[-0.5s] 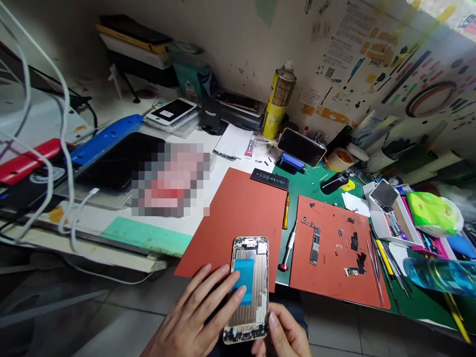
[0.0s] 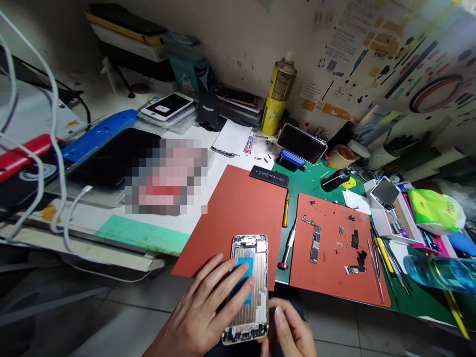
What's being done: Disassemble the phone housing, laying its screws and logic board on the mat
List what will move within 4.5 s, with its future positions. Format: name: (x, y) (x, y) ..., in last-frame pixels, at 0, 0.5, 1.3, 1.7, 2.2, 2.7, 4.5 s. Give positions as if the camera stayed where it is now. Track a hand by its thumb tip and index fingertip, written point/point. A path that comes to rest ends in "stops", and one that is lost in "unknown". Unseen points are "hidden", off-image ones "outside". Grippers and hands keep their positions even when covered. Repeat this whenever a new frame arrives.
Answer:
gold phone housing with blue tape: (248, 289) (247, 287) (248, 289) (247, 289) (246, 288) (248, 287) (253, 245)
silver screwdriver with red cap: (288, 246) (288, 246) (292, 242) (326, 285) (304, 255) (291, 232) (285, 240)
left hand: (223, 297)/(254, 282) (217, 290)/(257, 275) (221, 283)/(256, 275) (226, 283)/(255, 276) (224, 294)/(255, 283) (251, 327)/(259, 288) (227, 106)/(226, 107)

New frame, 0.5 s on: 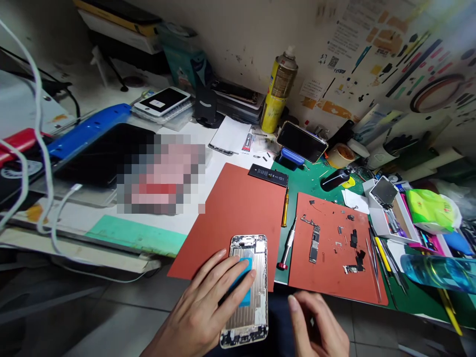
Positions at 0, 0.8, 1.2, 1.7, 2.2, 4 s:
gold phone housing with blue tape: (246, 290) (247, 292) (246, 291) (245, 290) (246, 289) (252, 247)
silver screwdriver with red cap: (287, 246) (292, 242) (326, 287) (304, 256) (291, 232) (284, 241)
left hand: (215, 293)/(256, 277) (219, 285)/(255, 277) (224, 285)/(254, 277) (222, 296)/(254, 284) (249, 329)/(258, 289) (226, 103)/(225, 104)

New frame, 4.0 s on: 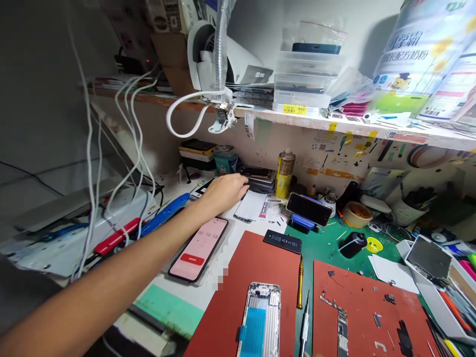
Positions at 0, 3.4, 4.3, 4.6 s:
grey phone housing: hidden (254, 202) outside outside
left hand: (248, 188)/(248, 187) (259, 209)/(246, 194) unknown

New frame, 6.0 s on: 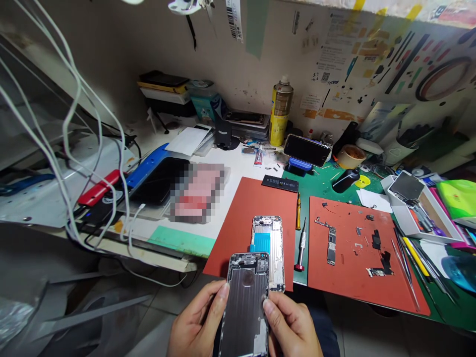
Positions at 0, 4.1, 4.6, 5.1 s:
grey phone housing: (246, 305) (237, 298) (237, 303) (237, 303)
left hand: (228, 288)/(232, 285) (236, 258)/(233, 250) (235, 262)/(235, 252) (232, 261)/(234, 254)

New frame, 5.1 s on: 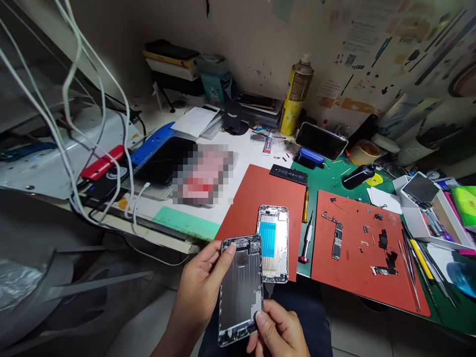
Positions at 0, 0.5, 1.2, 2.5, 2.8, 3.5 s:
gold phone housing with blue tape: (273, 243) (273, 243) (273, 243) (273, 243) (272, 243) (282, 254)
grey phone housing: (240, 289) (240, 287) (234, 287) (213, 283) (217, 280) (213, 284)
left hand: (237, 248)/(239, 240) (223, 257)/(248, 244) (215, 260)/(247, 246) (194, 257)/(231, 259) (199, 255)/(238, 257) (219, 266)/(237, 260)

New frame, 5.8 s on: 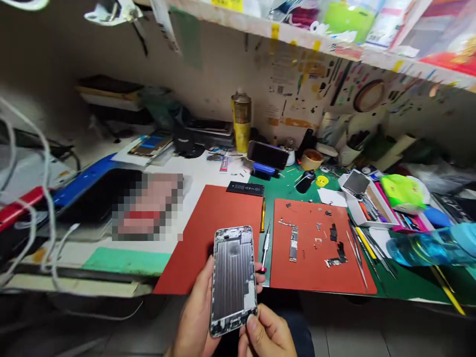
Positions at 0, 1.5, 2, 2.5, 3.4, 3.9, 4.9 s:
grey phone housing: (234, 280) (225, 270) (230, 247) (241, 229) stops
charging port flex cable: (337, 259) (337, 259) (334, 256) (338, 263) (245, 263) stops
left hand: (220, 255)/(249, 260) (218, 256)/(235, 250) (222, 233)/(238, 231) (231, 226)/(253, 224) (235, 252)/(247, 219) (237, 258)/(249, 220) (239, 258)/(248, 222)

